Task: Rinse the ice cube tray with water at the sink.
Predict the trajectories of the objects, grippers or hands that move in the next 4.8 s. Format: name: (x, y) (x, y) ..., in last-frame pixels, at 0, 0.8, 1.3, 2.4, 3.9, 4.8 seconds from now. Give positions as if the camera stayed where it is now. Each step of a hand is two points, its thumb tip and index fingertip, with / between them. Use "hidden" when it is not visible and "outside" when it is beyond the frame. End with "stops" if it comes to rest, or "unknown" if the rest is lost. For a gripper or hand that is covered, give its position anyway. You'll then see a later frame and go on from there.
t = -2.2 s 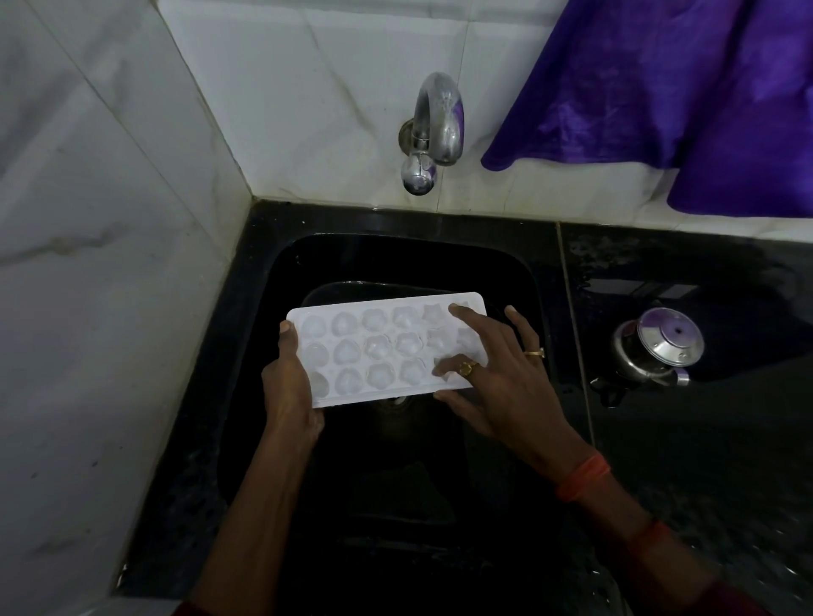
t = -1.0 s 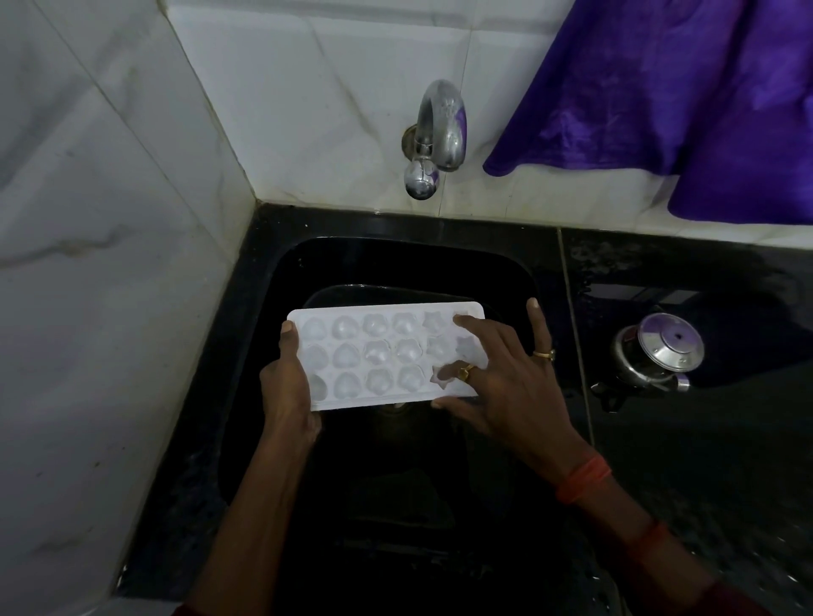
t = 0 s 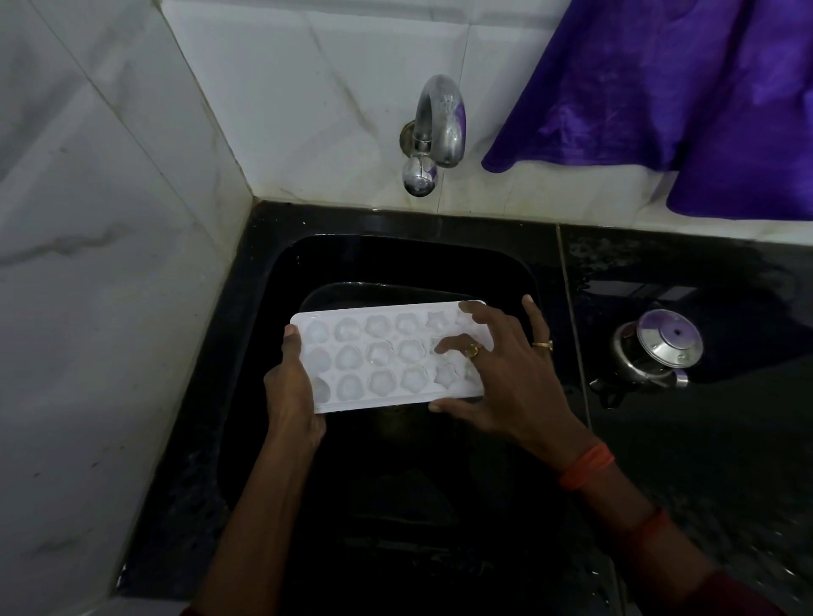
right hand: (428, 403)/(443, 345) (423, 406)/(442, 351) (424, 405)/(448, 350) (416, 397)/(443, 329) (427, 354)/(447, 334) (425, 351)/(442, 326)

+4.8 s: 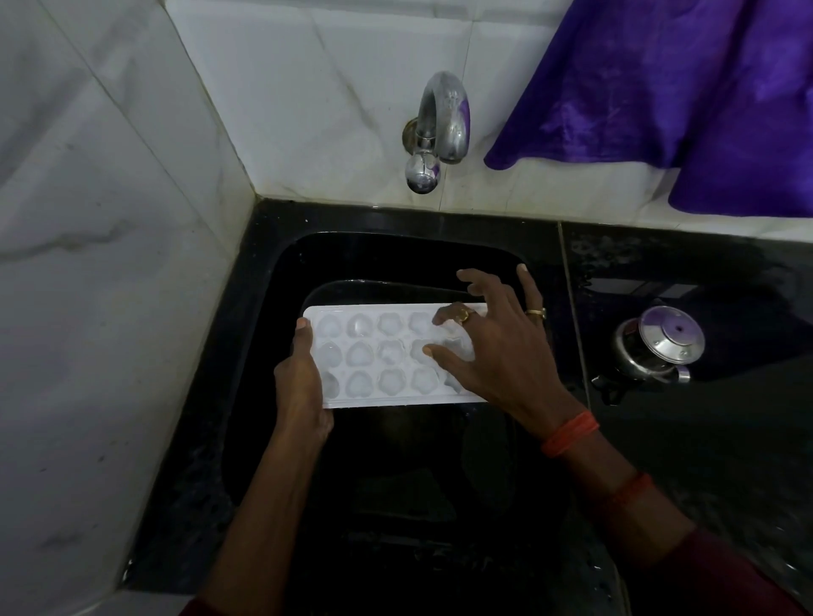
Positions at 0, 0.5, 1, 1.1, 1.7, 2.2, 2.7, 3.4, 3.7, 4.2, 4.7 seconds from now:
right hand: (428, 347)/(445, 323) (416, 342)/(431, 329) (414, 336)/(431, 327) (413, 336)/(431, 328) (414, 334)/(427, 318) (408, 332)/(425, 316) (400, 337)/(423, 315) (401, 347)/(425, 317) (397, 348)/(425, 331) (391, 357)/(421, 341) (389, 365)/(418, 344)

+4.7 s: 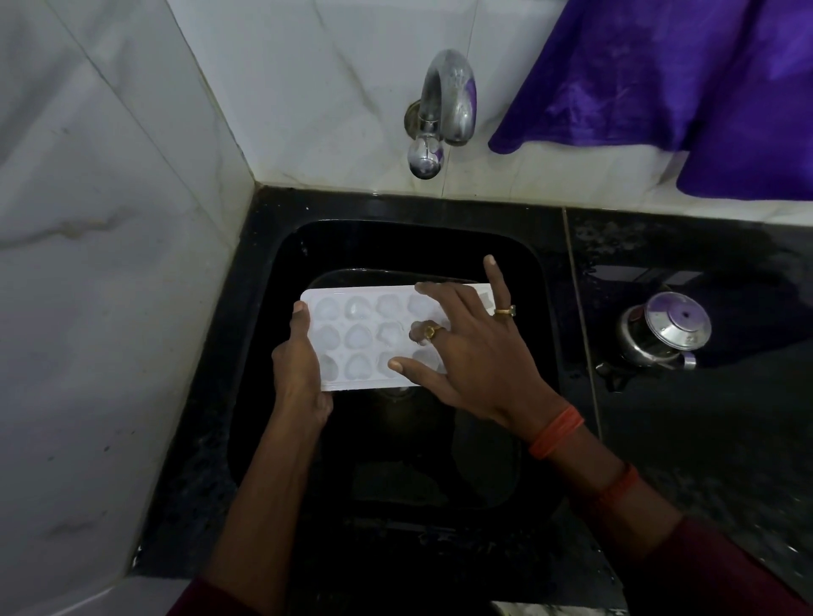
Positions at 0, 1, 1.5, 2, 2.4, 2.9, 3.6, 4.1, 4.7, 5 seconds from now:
right hand: (394, 352)/(423, 332) (410, 341)/(432, 326) (406, 361)/(425, 327) (403, 383)/(427, 358) (396, 384)/(426, 361) (401, 385)/(428, 360) (405, 369)/(429, 351) (384, 379)/(404, 352) (372, 379)/(401, 359) (367, 378)/(397, 357)

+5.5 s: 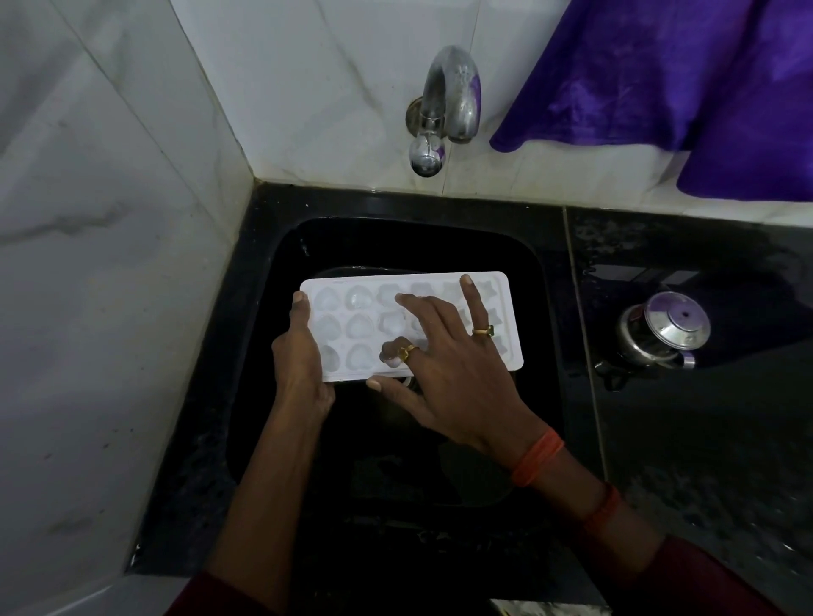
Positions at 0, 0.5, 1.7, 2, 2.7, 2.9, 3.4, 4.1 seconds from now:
right hand: (371, 370)/(399, 358) (374, 369)/(401, 352) (377, 343)/(406, 326) (375, 348)/(404, 326) (372, 342)/(399, 327) (375, 342)/(398, 327) (380, 346)/(406, 333) (381, 320)/(411, 304)

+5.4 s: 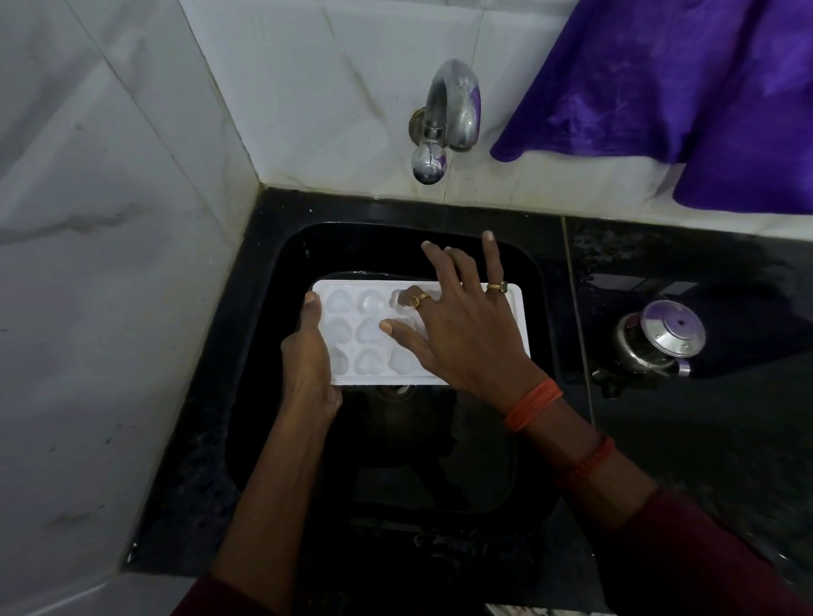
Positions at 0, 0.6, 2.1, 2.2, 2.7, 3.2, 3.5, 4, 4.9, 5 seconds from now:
right hand: (387, 316)/(417, 300) (381, 311)/(408, 298) (354, 322)/(382, 304) (352, 322)/(384, 303) (341, 326)/(377, 308) (344, 330)/(376, 311) (347, 345)/(382, 322) (345, 364)/(379, 338) (339, 359)/(370, 338) (341, 354)/(373, 338)

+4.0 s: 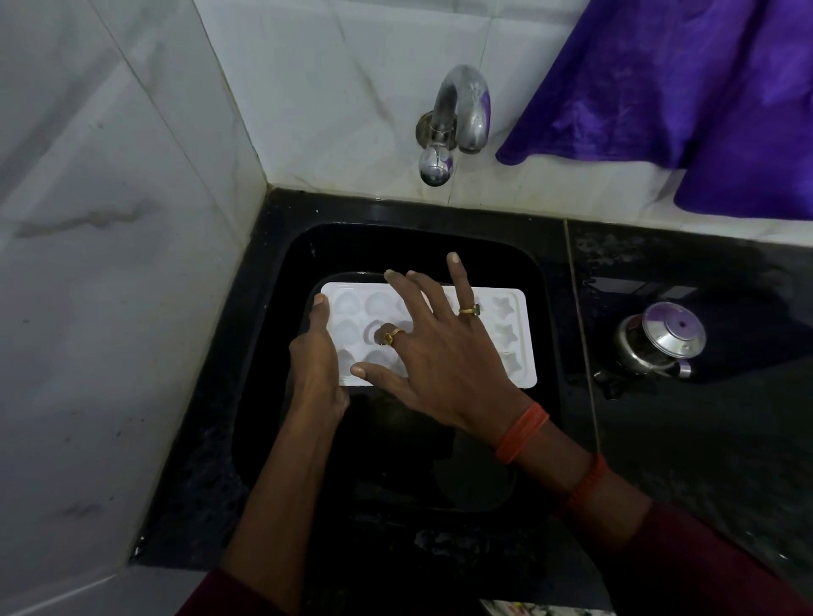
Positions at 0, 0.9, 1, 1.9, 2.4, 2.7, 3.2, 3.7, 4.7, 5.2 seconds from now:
white plastic ice cube tray: (426, 335) (426, 332) (428, 334) (433, 333) (431, 330) (429, 333) (436, 331) (434, 333) (432, 322) (432, 318)
left hand: (317, 295)/(341, 314) (318, 294)/(341, 312) (319, 294)/(342, 313) (324, 293)/(349, 309) (323, 294)/(353, 315) (322, 298)/(349, 317) (326, 293)/(352, 312) (326, 294)/(353, 315) (326, 295)/(366, 303) (324, 294)/(364, 301)
right hand: (355, 359)/(387, 335) (349, 354)/(379, 335) (352, 349)/(381, 335) (363, 354)/(393, 335) (361, 382)/(395, 367) (364, 383)/(399, 366) (359, 377)/(395, 363) (353, 379)/(392, 364) (345, 377)/(375, 358) (354, 371)/(365, 354)

